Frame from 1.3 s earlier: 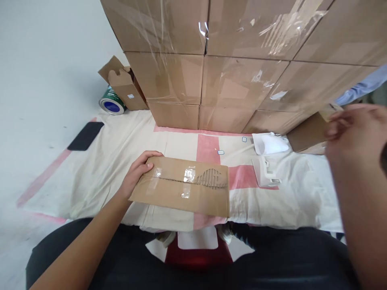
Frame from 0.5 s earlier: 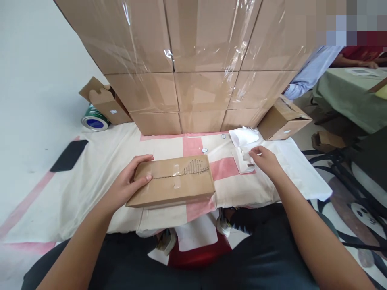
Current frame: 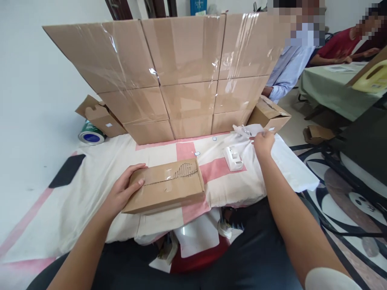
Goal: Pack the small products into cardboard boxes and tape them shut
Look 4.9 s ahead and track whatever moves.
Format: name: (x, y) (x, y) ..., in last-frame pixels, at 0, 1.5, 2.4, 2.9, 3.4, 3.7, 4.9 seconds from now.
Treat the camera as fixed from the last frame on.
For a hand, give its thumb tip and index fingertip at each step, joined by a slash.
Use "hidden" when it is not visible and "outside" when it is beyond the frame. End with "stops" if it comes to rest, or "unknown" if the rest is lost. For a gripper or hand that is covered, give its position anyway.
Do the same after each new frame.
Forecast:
white paper sheet with label scraps: (248, 131) (243, 145) (211, 137) (209, 133) stops
yellow sticker sheet: hidden (316, 94) (277, 112) (277, 126) (245, 146) stops
left hand: (143, 178)/(144, 167) (215, 135)/(215, 136) (200, 144)/(195, 129) (195, 143)/(197, 136) (219, 149)/(219, 141) (261, 228)/(259, 220) (219, 253)/(219, 252)

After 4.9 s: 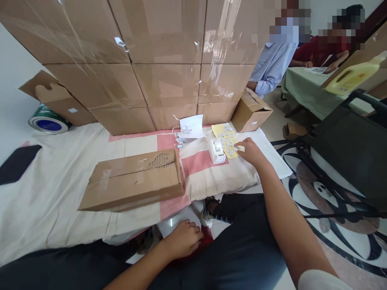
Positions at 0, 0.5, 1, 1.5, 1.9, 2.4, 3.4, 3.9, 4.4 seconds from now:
cardboard box with torn patch: (133, 180) (133, 180) (133, 180) (133, 180) (133, 180) (133, 180) (140, 178) (145, 179) (150, 181)
left hand: (199, 244)/(199, 243) (197, 241)/(198, 240) (197, 241)/(197, 240) (196, 240)/(197, 239) (198, 239)/(198, 238) (147, 212)/(150, 202) (106, 185)/(110, 174) (103, 185)/(112, 174) (103, 184)/(114, 173)
right hand: (238, 151)/(234, 147) (236, 149)/(232, 146) (237, 150)/(234, 151) (239, 149)/(237, 149) (239, 147)/(237, 147) (190, 167)/(186, 153) (179, 195)/(174, 157) (177, 197)/(175, 172) (176, 199)/(173, 174)

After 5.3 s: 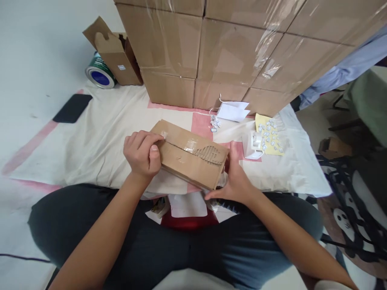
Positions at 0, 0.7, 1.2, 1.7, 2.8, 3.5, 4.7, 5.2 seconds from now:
cardboard box with torn patch: (189, 155) (333, 144) (309, 106) (307, 108) stops
green can: (101, 72) (101, 72) (101, 72) (101, 72) hidden (129, 175) (201, 145) (226, 135)
cardboard box with notched flaps: (117, 56) (117, 56) (117, 56) (117, 56) (88, 35) (169, 111) (221, 95) (174, 148)
left hand: (155, 146)/(162, 141) (203, 174)/(203, 163) (202, 175)/(204, 164) (121, 107)/(112, 98) unknown
right hand: (203, 198)/(221, 141) (328, 163)/(373, 158) (289, 123)/(321, 107) (200, 92)/(201, 67) (109, 78)/(114, 83) (200, 145)/(198, 150) (232, 165)/(197, 120) unknown

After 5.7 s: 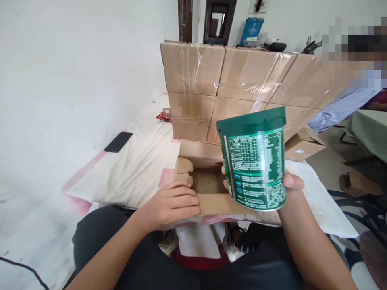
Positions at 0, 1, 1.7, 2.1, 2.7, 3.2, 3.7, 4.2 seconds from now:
green can: (254, 160) (207, 177) (201, 182) (199, 182) (210, 188) stops
cardboard box with notched flaps: (204, 183) (210, 188) (208, 186) (204, 185) (211, 186) (212, 190) stops
left hand: (194, 211)/(201, 212) (184, 204)/(194, 189) (180, 192)/(190, 191) (165, 196)/(186, 180) (191, 179)/(187, 180) (189, 185)/(185, 186) (192, 182)/(184, 184) (190, 187)/(186, 187)
right hand: (279, 176)/(240, 141) (219, 195)/(208, 158) (211, 193)/(197, 171) (210, 190)/(197, 171) (215, 185)/(225, 183) (222, 187)/(228, 186) (225, 184)/(230, 185) (230, 180)/(230, 182)

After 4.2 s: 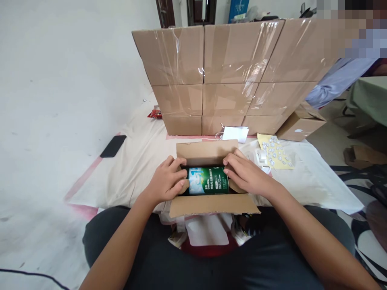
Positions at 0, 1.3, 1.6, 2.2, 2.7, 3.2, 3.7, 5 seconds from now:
left hand: (185, 181)/(182, 182) (185, 179)/(185, 180) (180, 178)/(184, 171) (177, 166)/(176, 152) (173, 167)/(181, 163) (181, 171)/(188, 165) (176, 171)/(175, 171) (185, 168)/(177, 155)
right hand: (226, 169)/(226, 171) (222, 159)/(217, 163) (235, 165)/(233, 150) (244, 198)/(235, 163) (228, 172)/(235, 151) (230, 178)/(235, 151) (228, 187)/(229, 170) (225, 187)/(226, 169)

